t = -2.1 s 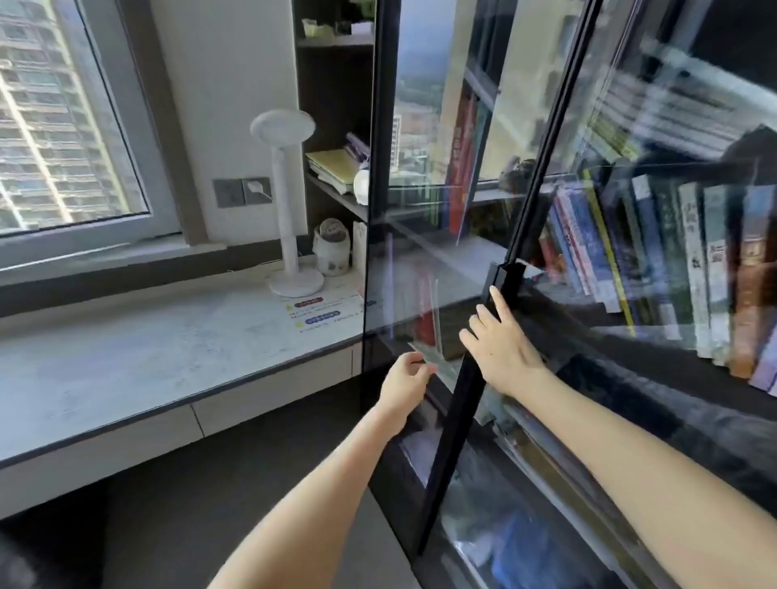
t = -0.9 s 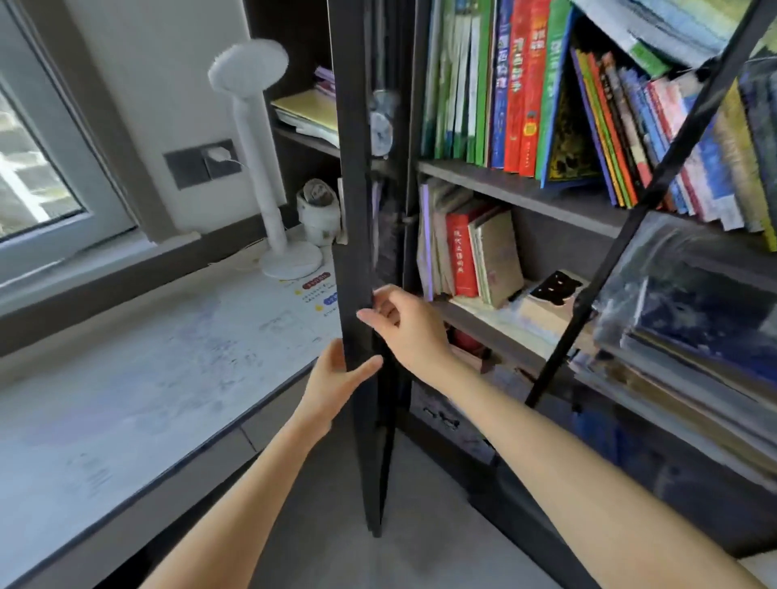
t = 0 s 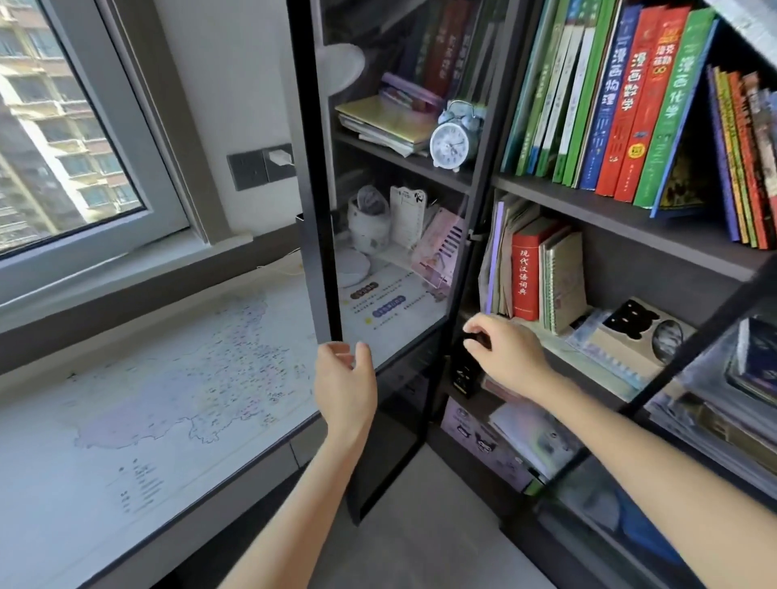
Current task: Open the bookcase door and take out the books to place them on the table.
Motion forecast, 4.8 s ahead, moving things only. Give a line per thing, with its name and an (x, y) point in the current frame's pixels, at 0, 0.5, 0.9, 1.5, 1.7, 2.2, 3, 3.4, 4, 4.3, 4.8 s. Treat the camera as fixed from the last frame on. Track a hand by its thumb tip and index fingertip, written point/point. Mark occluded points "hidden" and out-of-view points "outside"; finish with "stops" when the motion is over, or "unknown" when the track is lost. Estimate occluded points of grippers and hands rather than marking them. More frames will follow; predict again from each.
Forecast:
black-framed glass bookcase door: (710, 437) outside outside outside outside outside hidden hidden hidden hidden hidden
left hand: (358, 340)/(347, 343) (503, 299)/(500, 302) (599, 302)/(597, 308) outside outside unknown
right hand: (466, 339)/(464, 329) (658, 361)/(650, 355) (646, 393)/(656, 390) outside outside unknown

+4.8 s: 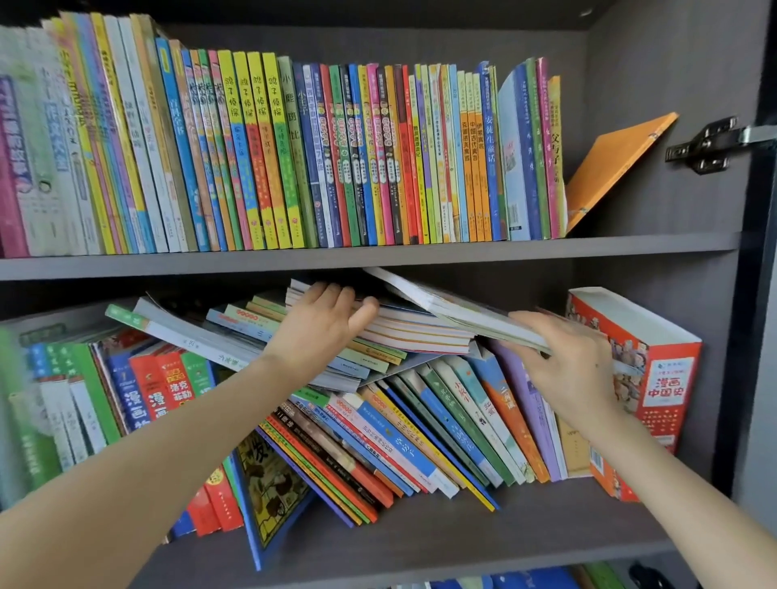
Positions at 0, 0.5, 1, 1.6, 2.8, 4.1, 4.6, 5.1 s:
stack of blue-edged science comic books: (388, 322) (392, 342) (333, 529) hidden hidden hidden hidden hidden
white-orange phonics book and green book: (498, 322) (504, 327) (501, 352) hidden hidden hidden outside outside
left hand: (306, 341)/(351, 298) (295, 367)/(337, 338) (191, 523)/(227, 519) unknown
right hand: (512, 336)/(510, 314) (531, 341)/(529, 315) (533, 360)/(537, 327) unknown

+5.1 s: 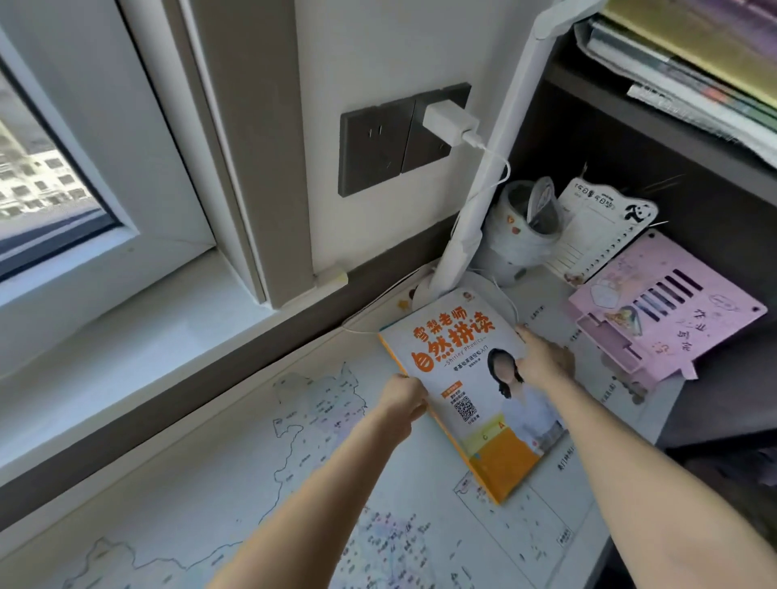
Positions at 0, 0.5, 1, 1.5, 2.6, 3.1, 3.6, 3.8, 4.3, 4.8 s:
white-orange phonics book and green book: (480, 389) (478, 372) stops
left hand: (424, 401)/(429, 388) (412, 407)/(418, 402) outside unknown
right hand: (525, 357)/(517, 324) (486, 392)/(478, 368) outside unknown

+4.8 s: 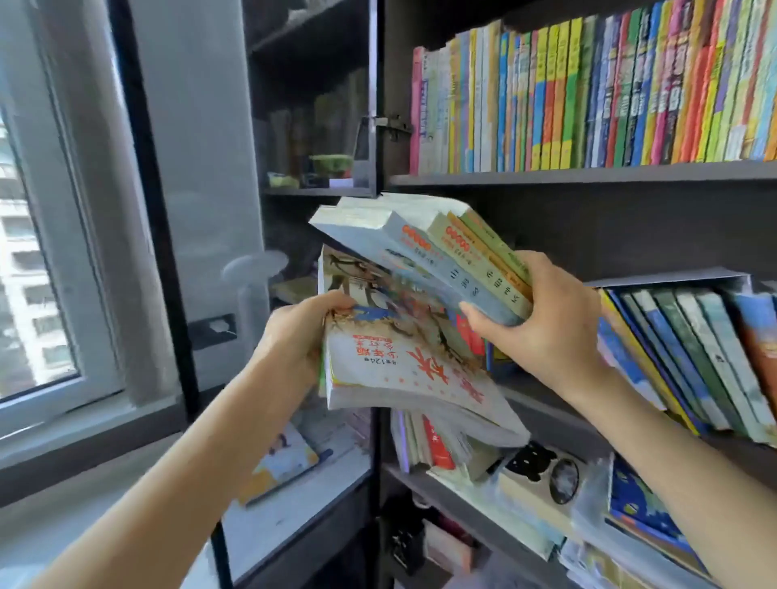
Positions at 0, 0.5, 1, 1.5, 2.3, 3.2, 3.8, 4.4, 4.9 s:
white illustrated magazines: (407, 352) outside outside (33, 432) (216, 420) (214, 463) (214, 463) (214, 463) hidden
stack of light blue and green paperbacks: (431, 257) outside outside (181, 408) (280, 395) (208, 416) (217, 429) (217, 429) hidden
left hand: (357, 308)/(357, 313) outside outside (82, 456)/(57, 458) (224, 451)/(225, 451) (94, 507)/(104, 504) (94, 514)/(121, 508) (445, 437)/(463, 436) (624, 367)/(631, 361)
right hand: (465, 295)/(495, 263) outside outside (180, 417)/(202, 417) (268, 403)/(285, 401) (170, 450)/(179, 445) (65, 495)/(39, 505) (537, 422)/(520, 442) outside

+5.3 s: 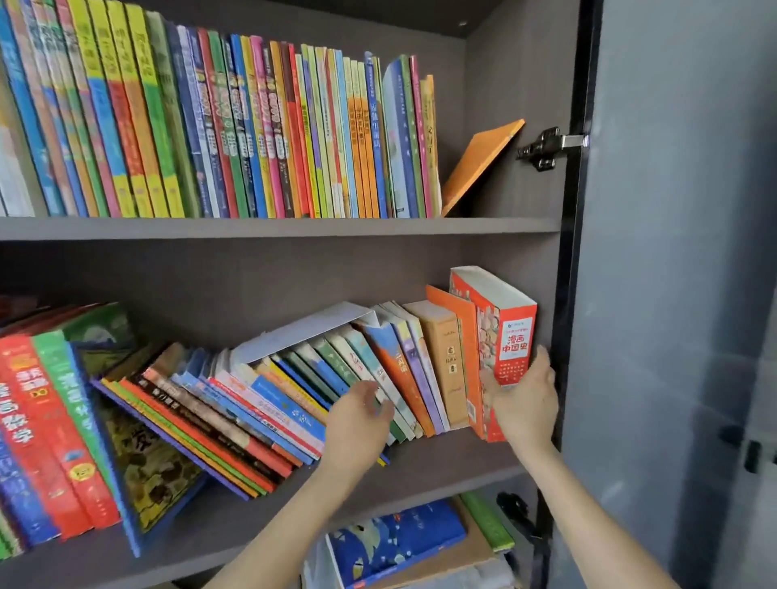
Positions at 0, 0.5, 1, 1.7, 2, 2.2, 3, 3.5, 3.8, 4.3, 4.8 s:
red boxed history book set: (500, 346) (484, 336) (489, 335) (523, 360) (526, 360) (529, 361) (528, 359) (568, 384) (708, 506) hidden hidden
thin orange picture book: (461, 352) (459, 332) (462, 339) (484, 367) (488, 362) (486, 357) (435, 367) (362, 439) (359, 500) outside hidden
left hand: (385, 393)/(374, 376) (441, 359)/(394, 340) (452, 362)/(439, 341) (472, 354)/(441, 357) (521, 367)/(474, 344) (528, 364)/(482, 338) (433, 377)/(442, 391) (357, 457)/(360, 470) (342, 542)/(342, 556) unknown
right hand: (481, 368)/(533, 344) (453, 352)/(512, 331) (462, 355)/(509, 339) (488, 377)/(540, 349) (506, 382)/(533, 368) (504, 382)/(537, 367) (490, 385)/(529, 376) (510, 401)/(554, 391) (583, 465)/(643, 441) unknown

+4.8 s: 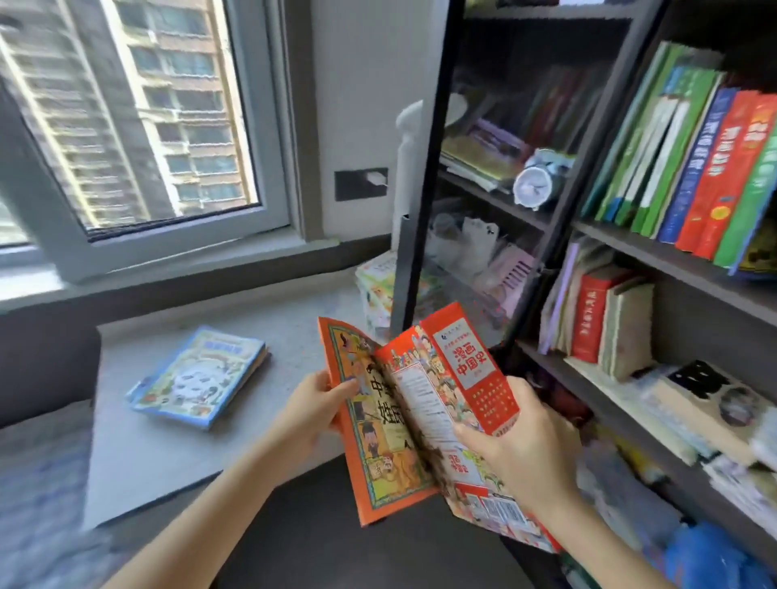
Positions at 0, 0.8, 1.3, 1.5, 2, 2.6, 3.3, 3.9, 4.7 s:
red boxed history book set: (461, 413) (248, 212) (317, 178) (341, 207) (347, 209) (347, 209) (347, 209) (347, 209) hidden
thin orange picture book: (376, 419) (260, 297) (329, 278) (333, 282) (375, 266) (413, 269) (413, 269) (413, 269) hidden
left hand: (359, 382)/(360, 376) (224, 265)/(228, 259) (288, 238)/(291, 234) (299, 237)/(303, 234) (328, 226)/(332, 222) (368, 258)/(371, 262) (375, 189)/(372, 204) outside/(776, 298) outside
right hand: (453, 424)/(484, 401) (285, 259)/(308, 249) (380, 240)/(389, 221) (387, 280)/(394, 254) (413, 256)/(405, 249) (408, 235)/(399, 230) (356, 234)/(351, 234) outside outside

